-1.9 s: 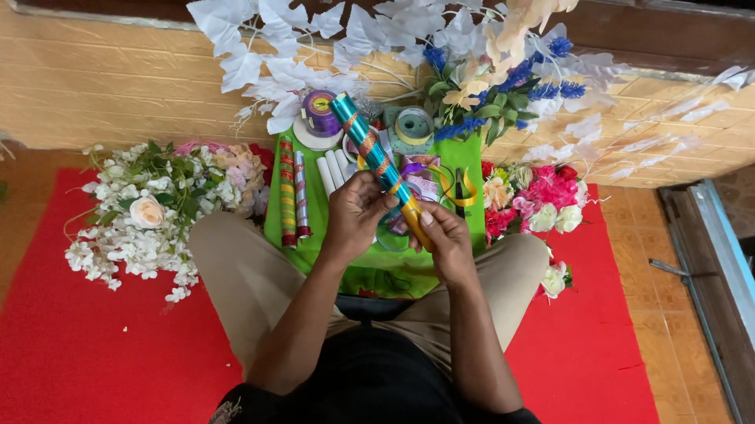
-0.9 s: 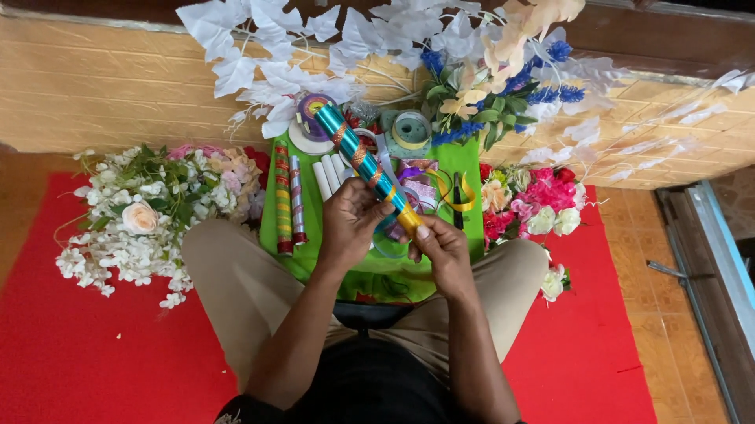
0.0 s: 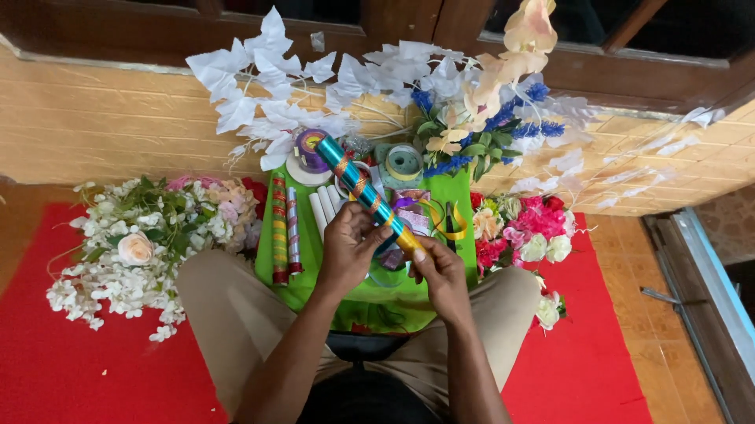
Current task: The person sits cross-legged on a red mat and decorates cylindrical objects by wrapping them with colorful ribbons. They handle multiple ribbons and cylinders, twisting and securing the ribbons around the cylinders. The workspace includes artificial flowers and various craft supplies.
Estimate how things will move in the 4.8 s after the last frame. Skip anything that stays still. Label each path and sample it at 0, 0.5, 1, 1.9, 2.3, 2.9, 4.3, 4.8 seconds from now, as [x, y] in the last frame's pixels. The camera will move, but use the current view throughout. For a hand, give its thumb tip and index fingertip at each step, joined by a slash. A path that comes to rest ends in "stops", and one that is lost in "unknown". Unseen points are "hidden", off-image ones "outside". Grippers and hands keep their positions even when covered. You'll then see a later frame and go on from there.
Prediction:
teal and gold ribbon-wrapped tube: [370, 198] [378, 204] [372, 197] [406, 178] [426, 178] [412, 186] [390, 189] [392, 191]
teal metallic ribbon strip: [383, 246] [384, 252] [377, 250] [392, 231] [386, 224] [380, 231] [371, 283] [354, 304]
left hand: [389, 228]/[377, 211] [393, 236]/[381, 211] [389, 232]/[375, 211] [369, 260]/[372, 237] [335, 232]/[341, 210] [321, 211]/[312, 200] [399, 222]/[401, 229] [401, 223]/[399, 229]
right hand: [418, 252]/[408, 239] [414, 255]/[399, 248] [396, 255]/[397, 233] [420, 221]/[419, 198] [432, 223]/[436, 203] [419, 227]/[422, 207] [406, 235]/[411, 212] [411, 236]/[416, 213]

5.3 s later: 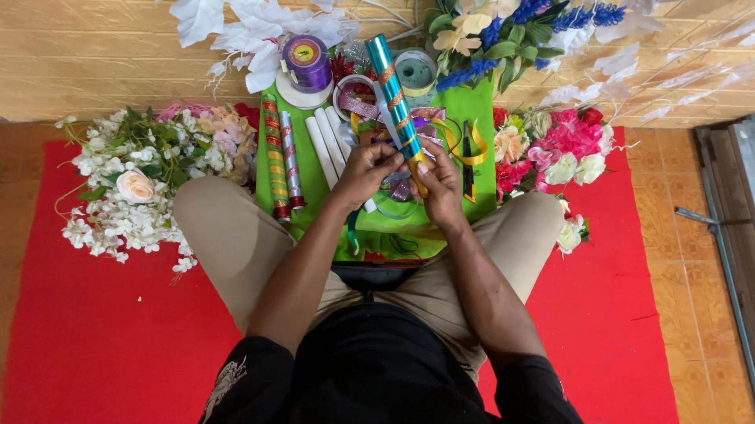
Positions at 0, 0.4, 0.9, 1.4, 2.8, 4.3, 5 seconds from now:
teal and gold ribbon-wrapped tube: [399, 113] [399, 122] [379, 119] [375, 124] [370, 131] [363, 126] [359, 120]
teal metallic ribbon strip: [353, 224] [360, 213] [337, 227] hidden [355, 214] [357, 205] [353, 216]
left hand: [407, 156]/[407, 162] [414, 163]/[420, 153] [395, 158]/[397, 158] [392, 163]/[390, 158] [400, 174]/[393, 179] [388, 165]/[377, 149] [389, 163]/[375, 149]
right hand: [420, 166]/[419, 139] [428, 166]/[421, 134] [404, 177]/[411, 142] [405, 172]/[401, 147] [409, 171]/[401, 146] [401, 177]/[393, 155] [394, 177]/[392, 152]

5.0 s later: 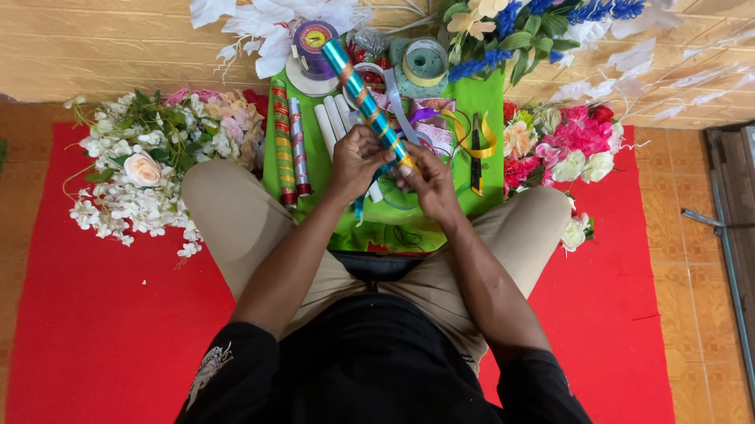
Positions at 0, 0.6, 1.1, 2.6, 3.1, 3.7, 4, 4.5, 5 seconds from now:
teal and gold ribbon-wrapped tube: [369, 108] [357, 115] [363, 122] [357, 119] [360, 121] [353, 122] [340, 120] [353, 107] [356, 109]
teal metallic ribbon strip: [360, 205] [384, 182] [395, 197] [419, 149] [447, 145] [430, 158] [416, 169] [423, 158] [421, 157]
left hand: [399, 153]/[384, 139] [390, 145]/[376, 125] [388, 143]/[378, 127] [385, 144]/[375, 126] [396, 146]/[383, 130] [393, 145]/[368, 136] [390, 137]/[362, 133] [386, 143]/[374, 136] [392, 147]/[374, 135]
right hand: [403, 167]/[402, 142] [410, 164]/[410, 141] [397, 174]/[403, 173] [427, 151]/[415, 163] [428, 150]/[429, 164] [404, 160]/[406, 179] [399, 167]/[397, 164] [396, 164]/[395, 170] [399, 154]/[401, 186]

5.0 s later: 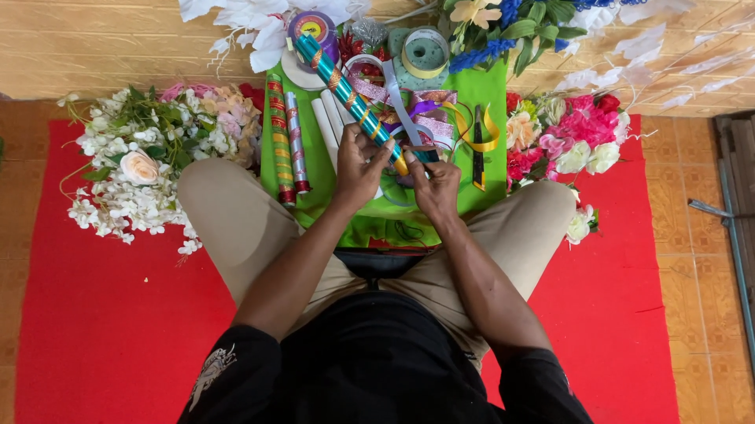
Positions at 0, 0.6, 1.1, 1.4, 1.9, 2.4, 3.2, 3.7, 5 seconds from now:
teal and gold ribbon-wrapped tube: [354, 105] [345, 107] [359, 98] [352, 101] [347, 104] [339, 111] [342, 184] [351, 210] [395, 156]
teal metallic ribbon strip: [422, 154] [410, 173] [418, 157] [413, 157] hidden hidden hidden hidden hidden
left hand: [392, 143]/[373, 131] [385, 138]/[359, 131] [390, 144]/[380, 131] [389, 143]/[371, 131] [393, 142]/[365, 131] [391, 139]/[365, 134] [393, 148]/[401, 163] [413, 166]/[419, 172] [387, 136]/[380, 115]
right hand: [399, 151]/[402, 184] [392, 168]/[393, 160] [400, 162]/[397, 177] [402, 157]/[398, 173] [394, 166]/[395, 159] [389, 167]/[395, 153] [414, 176]/[408, 156] [418, 182]/[412, 162] [393, 174]/[395, 143]

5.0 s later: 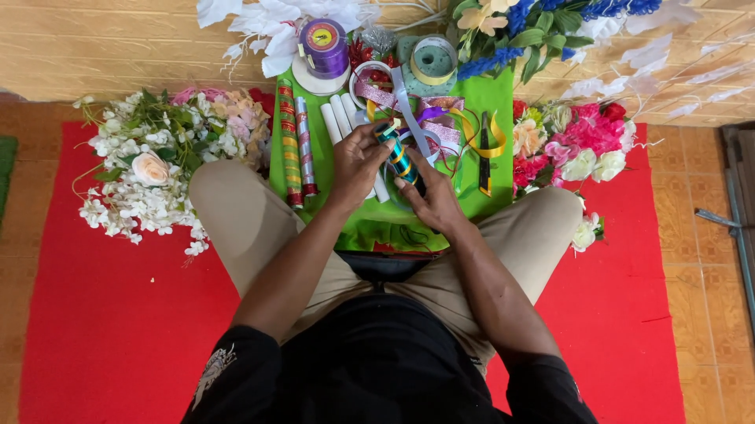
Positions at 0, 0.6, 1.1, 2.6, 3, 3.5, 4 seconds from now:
teal and gold ribbon-wrapped tube: [402, 161] [403, 160] [404, 169] [403, 168] [408, 180] [408, 185] [412, 193]
left hand: [395, 142]/[388, 122] [399, 149]/[392, 127] [402, 153]/[398, 132] [380, 140]/[383, 123] [391, 146]/[391, 132] [394, 152]/[397, 134] [398, 149]/[405, 131]

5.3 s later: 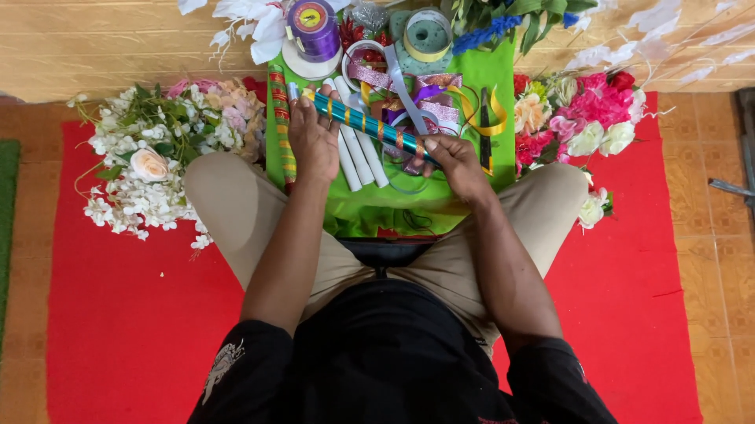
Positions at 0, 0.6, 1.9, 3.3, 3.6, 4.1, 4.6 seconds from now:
teal and gold ribbon-wrapped tube: [370, 126] [383, 122] [389, 118] [426, 159] [390, 116] [354, 104] [341, 100]
left hand: [302, 99]/[310, 85] [317, 103]/[324, 106] [316, 108]/[331, 107] [408, 191]/[419, 177] [395, 158]/[402, 142] [379, 132]/[370, 129] [374, 131]/[350, 129]
right hand: [429, 142]/[415, 140] [422, 143]/[425, 121] [466, 122]/[463, 110] [476, 117]/[478, 98] [466, 121]/[462, 107] [428, 142]/[421, 129] [410, 153]/[404, 143]

